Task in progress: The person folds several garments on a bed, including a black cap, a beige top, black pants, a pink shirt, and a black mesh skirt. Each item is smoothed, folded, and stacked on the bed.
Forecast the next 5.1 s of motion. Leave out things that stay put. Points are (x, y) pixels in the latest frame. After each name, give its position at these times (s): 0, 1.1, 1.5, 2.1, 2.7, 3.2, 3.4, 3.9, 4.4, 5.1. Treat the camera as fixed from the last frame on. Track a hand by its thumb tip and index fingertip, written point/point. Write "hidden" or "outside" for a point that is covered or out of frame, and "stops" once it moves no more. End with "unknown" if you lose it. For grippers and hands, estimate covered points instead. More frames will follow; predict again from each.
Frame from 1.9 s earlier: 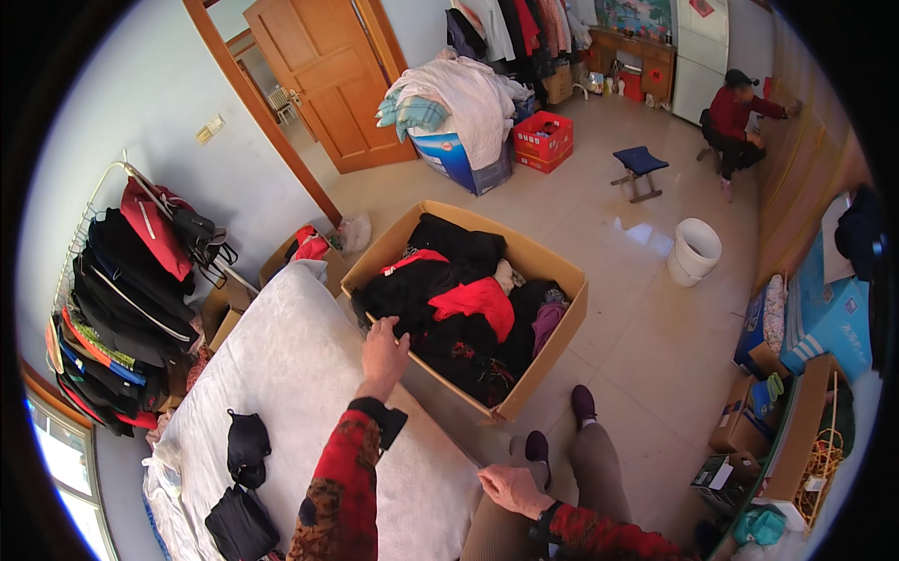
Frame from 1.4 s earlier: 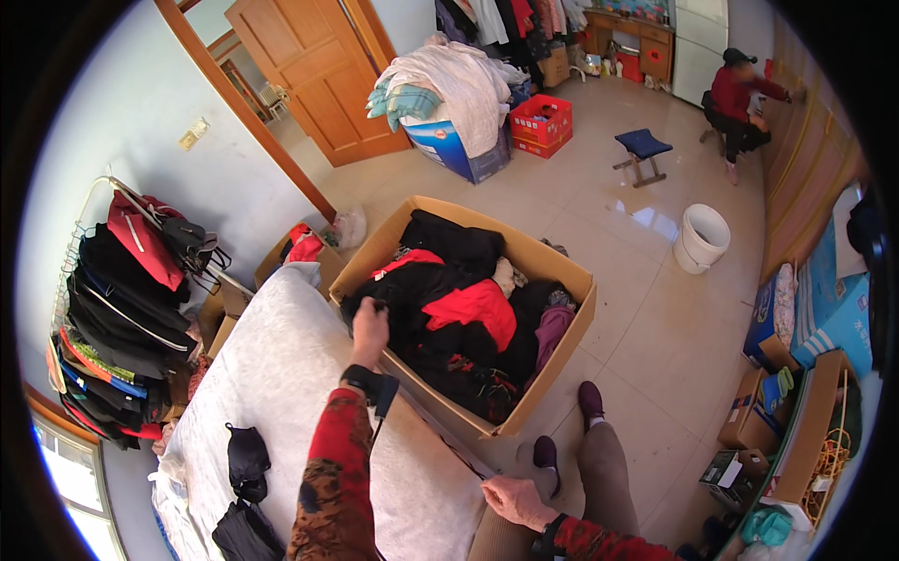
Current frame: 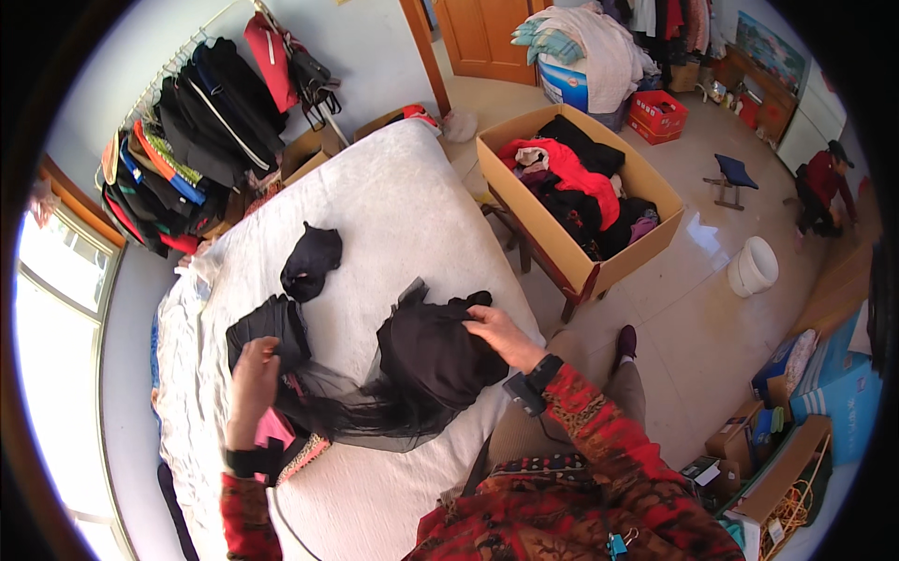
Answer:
black mesh skirt: (410, 367) (421, 383) (432, 375) (451, 381) (445, 379) (460, 374) (473, 376) (471, 376) (459, 387) (471, 383)
left hand: (279, 353)/(278, 341) (381, 423)/(395, 424) (385, 396)/(394, 385) (369, 428)/(389, 414) (441, 403)/(437, 392) (511, 428)/(508, 412) (453, 382)/(449, 373) (435, 382)/(426, 381) (485, 447)/(475, 443) (458, 425)/(455, 430)
right hand: (463, 324)/(458, 325) (488, 345)/(503, 320) (509, 313)/(498, 308) (571, 327)/(563, 321) (522, 368)/(524, 350) (556, 339)/(544, 340) (571, 333)/(554, 344) (550, 355)/(557, 360) (510, 390)/(518, 393) (558, 380)/(553, 385)

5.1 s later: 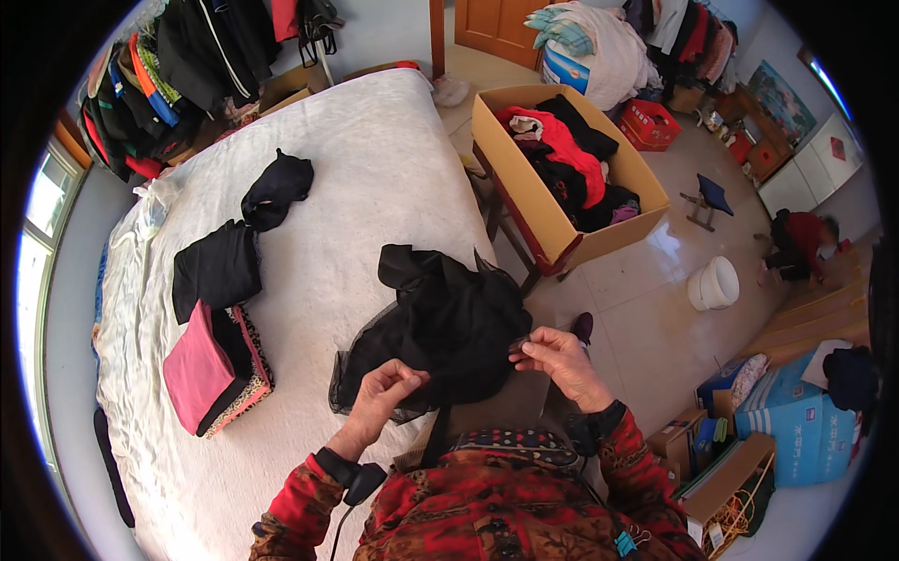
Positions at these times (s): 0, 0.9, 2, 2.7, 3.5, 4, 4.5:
black mesh skirt: (440, 332) (452, 338) (424, 317) (455, 325) (424, 320) (446, 326) (464, 332)
left hand: (417, 379)/(413, 384) (326, 279)/(336, 288) (438, 378)/(445, 363) (424, 336)/(415, 301) (398, 243)/(411, 240) (394, 262)/(411, 277) (455, 309)/(451, 263)
right hand: (529, 343)/(523, 348) (605, 347)/(602, 345) (469, 311)/(475, 296) (515, 270)/(498, 273) (443, 286)/(451, 261) (514, 242)/(493, 242) (507, 250)/(485, 254)

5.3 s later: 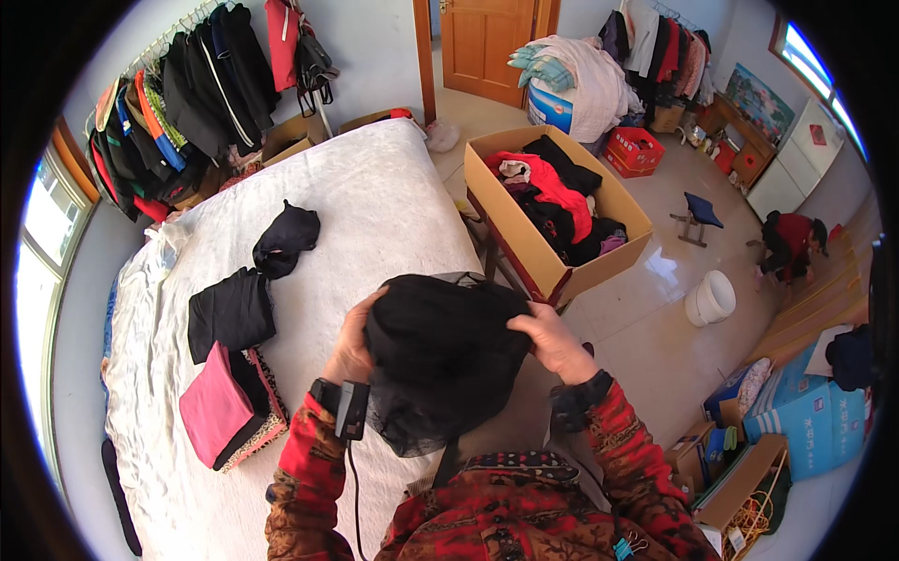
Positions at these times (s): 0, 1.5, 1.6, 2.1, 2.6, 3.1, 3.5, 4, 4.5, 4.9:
black mesh skirt: (441, 356) (462, 352) (466, 352) (497, 304) (639, 225) (786, 233) (781, 278) (809, 356) (768, 344) (738, 334)
left hand: (388, 290)/(410, 292) (476, 246)/(478, 249) (494, 245)/(495, 247) (399, 189)/(402, 166) outside/(585, 13) (743, 27)/(748, 34) (759, 103)/(769, 94) (820, 186)/(830, 194) (770, 186)/(767, 187) (731, 235)/(719, 202)
right hand: (509, 319)/(496, 310) (500, 288)/(520, 257) (499, 278)/(510, 247) (636, 230)/(636, 215) (809, 190)/(796, 162) unknown

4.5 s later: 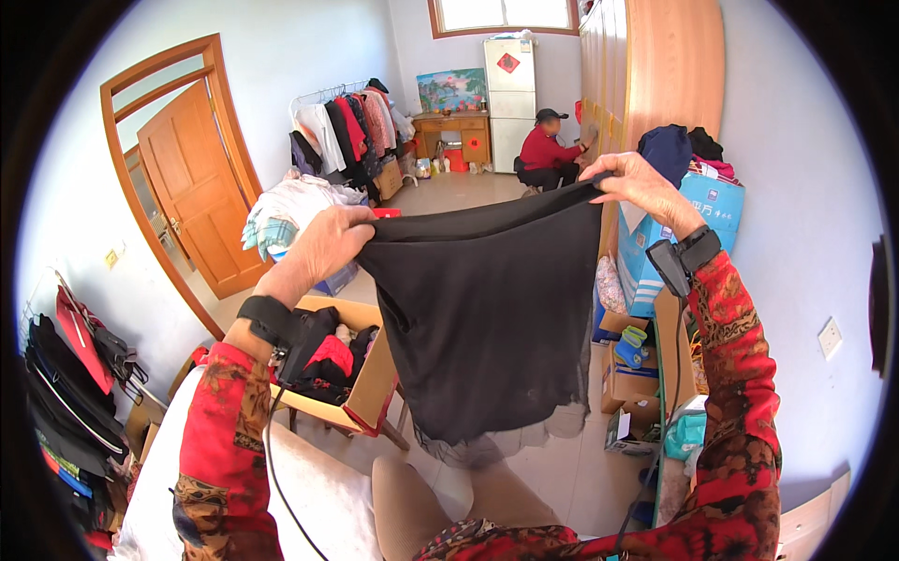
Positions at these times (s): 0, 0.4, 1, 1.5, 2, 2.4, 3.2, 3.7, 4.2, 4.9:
black mesh skirt: (487, 323) (462, 341) (442, 353) (446, 365) (413, 327) (382, 318) (383, 274) (319, 304) (279, 464) (278, 516)
left hand: (365, 232)/(373, 228) (376, 298)/(357, 281) (375, 271)/(377, 294) (427, 275)/(420, 270) (378, 241)/(393, 216) (316, 223)/(329, 211) (421, 404)/(422, 388) (306, 416)/(307, 399) (206, 478)/(205, 466) (308, 550)/(340, 533)
right hand: (596, 185)/(583, 182) (551, 252)/(554, 229) (500, 249)/(508, 263) (416, 252)/(433, 275) (375, 244)/(381, 212) (313, 190)/(324, 180) (273, 34)/(305, 42) (293, 2)/(317, 15) (306, 457)/(286, 454) (333, 536)/(328, 534)

